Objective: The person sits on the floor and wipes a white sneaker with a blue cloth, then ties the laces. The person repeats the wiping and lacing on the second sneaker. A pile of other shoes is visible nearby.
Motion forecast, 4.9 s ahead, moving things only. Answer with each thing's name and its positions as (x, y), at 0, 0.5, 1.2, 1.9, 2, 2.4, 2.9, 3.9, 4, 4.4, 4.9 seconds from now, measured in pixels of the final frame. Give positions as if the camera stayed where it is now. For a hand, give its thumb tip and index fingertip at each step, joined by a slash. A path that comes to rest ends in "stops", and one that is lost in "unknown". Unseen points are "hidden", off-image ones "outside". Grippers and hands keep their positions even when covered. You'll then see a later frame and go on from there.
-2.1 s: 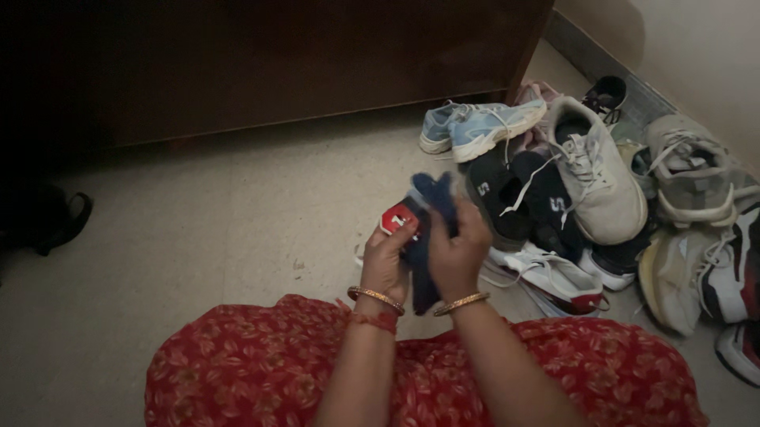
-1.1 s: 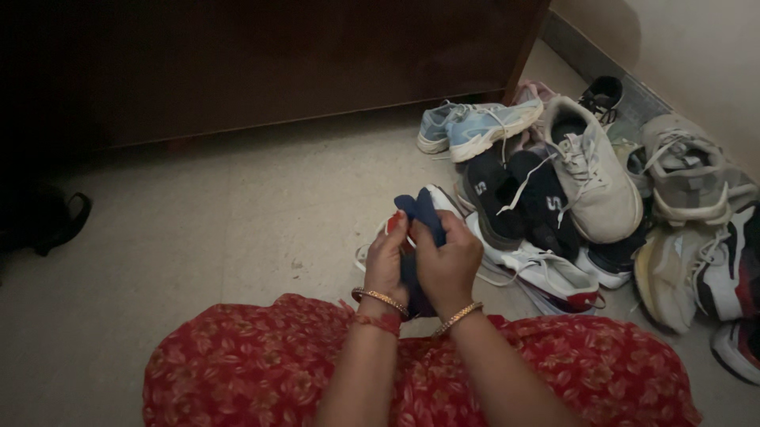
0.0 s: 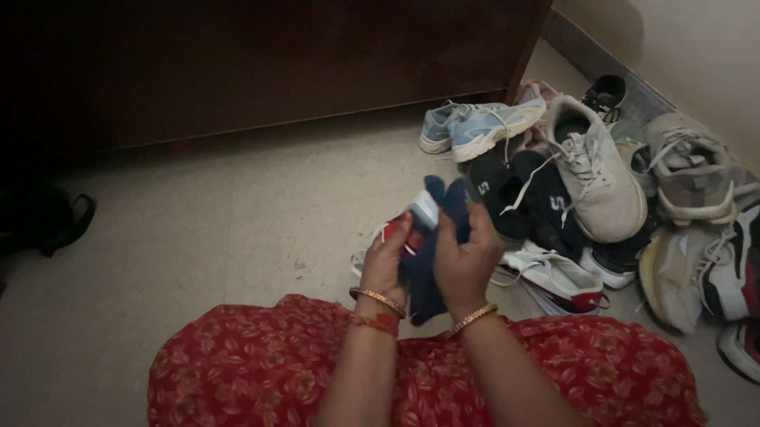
white sneaker with red heel: (406, 235) (402, 240) (395, 246) (388, 232) (389, 234) (390, 237) (390, 247) (415, 241) (419, 238) (414, 239) (423, 254)
dark blue cloth: (435, 243) (416, 252) (415, 264) (412, 281) (411, 284) (416, 290) (423, 284) (420, 298) (421, 289) (430, 298) (430, 293)
left hand: (405, 219)/(409, 217) (392, 212)/(409, 231) (384, 230)/(410, 235) (381, 237)/(405, 244) (384, 236)/(407, 247) (394, 243)/(409, 256) (409, 248)/(402, 244) (403, 254)/(389, 239) (398, 254)/(389, 238) (427, 250)/(418, 250) (420, 244)/(413, 259)
right hand: (444, 213)/(452, 206) (417, 235)/(421, 232) (413, 246)/(424, 238) (408, 258)/(413, 251) (404, 257)/(411, 254) (423, 259)/(425, 259) (433, 257)/(438, 246) (417, 268)/(415, 262) (429, 256)/(432, 248) (429, 261)/(436, 264) (444, 261)/(452, 254)

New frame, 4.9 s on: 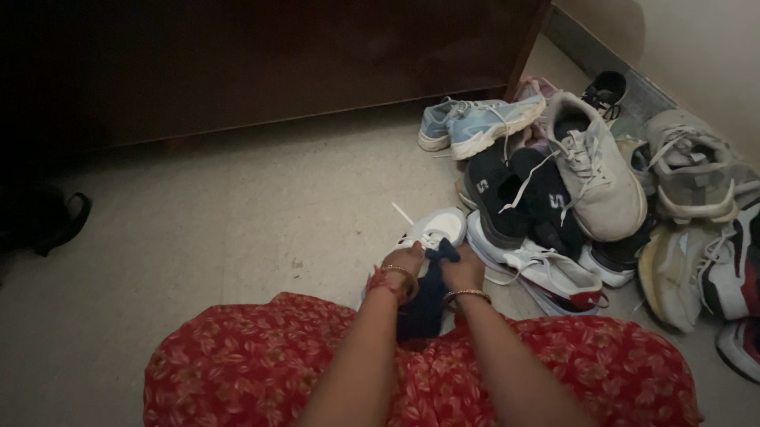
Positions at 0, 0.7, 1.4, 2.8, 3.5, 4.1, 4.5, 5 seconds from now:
white sneaker with red heel: (420, 251) (422, 252) (422, 254) (409, 266) (413, 260) (402, 269) (388, 282) (388, 282)
dark blue cloth: (427, 291) (428, 293) (418, 301) (432, 281) (444, 268) (435, 274) (429, 271) (426, 278)
left hand: (417, 242)/(411, 257) (405, 241)/(404, 260) (404, 244)/(404, 268) (413, 263)/(407, 273) (424, 269)/(418, 266) (428, 275)/(417, 272) (421, 244)/(413, 240) (412, 252)/(401, 246)
right hand: (441, 258)/(449, 252) (448, 254)/(456, 248) (422, 270)/(432, 260) (430, 251)/(433, 237) (452, 230)/(455, 220) (421, 248)/(415, 239) (422, 244)/(419, 241) (437, 241)/(425, 244)

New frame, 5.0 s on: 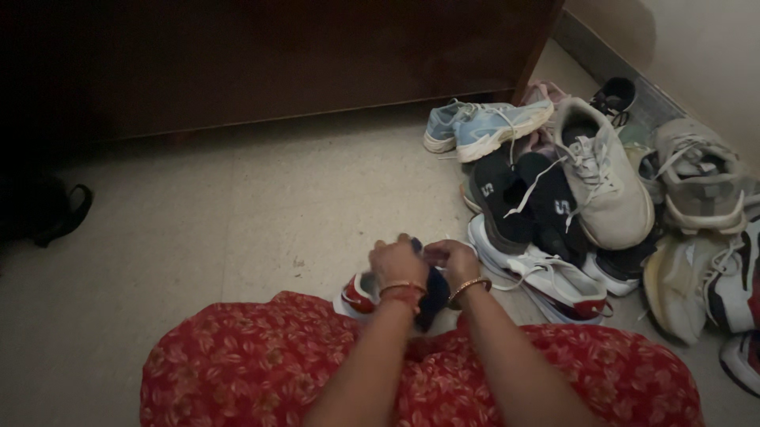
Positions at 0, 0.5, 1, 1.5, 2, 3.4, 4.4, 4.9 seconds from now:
white sneaker with red heel: (392, 287) (408, 279) (405, 286) (408, 282) (413, 279) (413, 267) (412, 270) (415, 259)
dark blue cloth: (431, 282) (387, 269) (390, 271) (404, 261) (407, 261) (383, 256) (379, 250) (401, 279)
left hand: (418, 255)/(407, 248) (356, 265)/(351, 259) (359, 256)/(353, 257) (409, 283)/(399, 251) (418, 281)/(398, 265) (371, 265)/(358, 246) (367, 261)/(357, 247) (385, 286)/(391, 270)
right hand: (444, 245)/(431, 247) (412, 271)/(421, 249) (420, 278)/(413, 250) (404, 282)/(419, 259) (429, 264)/(428, 251) (419, 265)/(417, 257) stops

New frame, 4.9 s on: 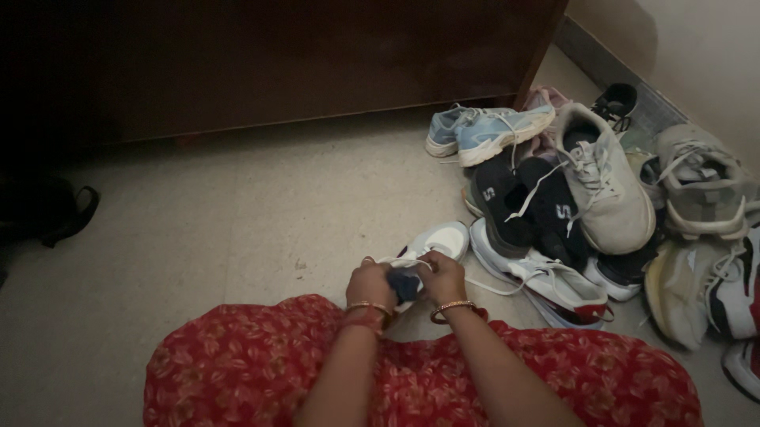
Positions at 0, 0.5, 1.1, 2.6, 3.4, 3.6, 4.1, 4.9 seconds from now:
dark blue cloth: (403, 283) (376, 255) (410, 276) (420, 276) (416, 282) (409, 303) (419, 283) (388, 246)
left hand: (387, 290)/(392, 274) (369, 259)/(354, 257) (413, 292)/(410, 287) (420, 285)/(419, 277) (418, 293)/(415, 283) (408, 301)/(413, 289) (415, 285)/(421, 273) (376, 246)/(377, 231)

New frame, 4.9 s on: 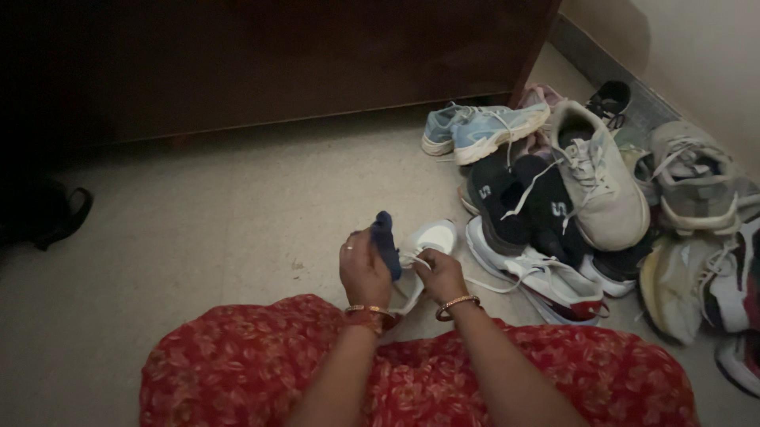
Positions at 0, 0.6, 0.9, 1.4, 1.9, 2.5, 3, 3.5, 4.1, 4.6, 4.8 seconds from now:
white sneaker with red heel: (412, 270) (409, 281) (414, 278) (407, 283) (417, 270) (408, 283) (423, 261) (435, 255) (409, 277) (418, 287) (417, 281)
dark blue cloth: (385, 244) (380, 269) (372, 284) (374, 253) (399, 245) (407, 232) (402, 235) (427, 248) (408, 226) (404, 246) (405, 244)
left hand: (373, 244)/(374, 229) (392, 286)/(380, 283) (386, 291)/(376, 296) (380, 264)/(383, 262) (402, 262)/(394, 250) (408, 255)/(401, 225) (414, 256)/(387, 233) (424, 274)/(415, 239) (408, 245)/(398, 215) (412, 261)/(405, 247) (411, 256)/(402, 244)
right hand: (414, 265)/(418, 263) (423, 264)/(426, 260) (427, 261)/(430, 258) (411, 276)/(418, 272) (433, 257)/(436, 255) (416, 268)/(416, 258) (438, 259)/(442, 248) (456, 242)/(462, 237) (420, 268)/(423, 260) (421, 262)/(419, 253) (426, 264)/(434, 256)

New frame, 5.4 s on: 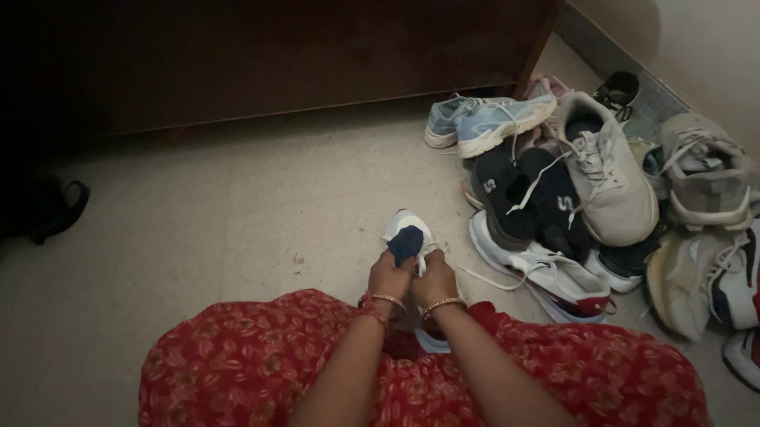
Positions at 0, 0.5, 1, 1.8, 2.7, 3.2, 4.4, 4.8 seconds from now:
white sneaker with red heel: (419, 275) (411, 284) (419, 242) (435, 231) (436, 239) (438, 231) (423, 251) (412, 268)
dark blue cloth: (405, 243) (380, 222) (420, 237) (440, 258) (428, 226) (436, 263) (408, 233) (390, 215)
left hand: (412, 257)/(403, 241) (380, 239)/(371, 217) (419, 274)/(417, 246) (438, 295)/(439, 264) (416, 257)/(412, 230) (452, 303)/(436, 276) (400, 251)/(389, 226) (383, 237)/(375, 213)
right hand: (411, 269)/(427, 261) (411, 273)/(413, 258) (441, 248)/(439, 233) (458, 236)/(457, 231) (454, 239)/(454, 233) (459, 240)/(450, 238) (430, 249)/(436, 241) (417, 261)/(417, 250)

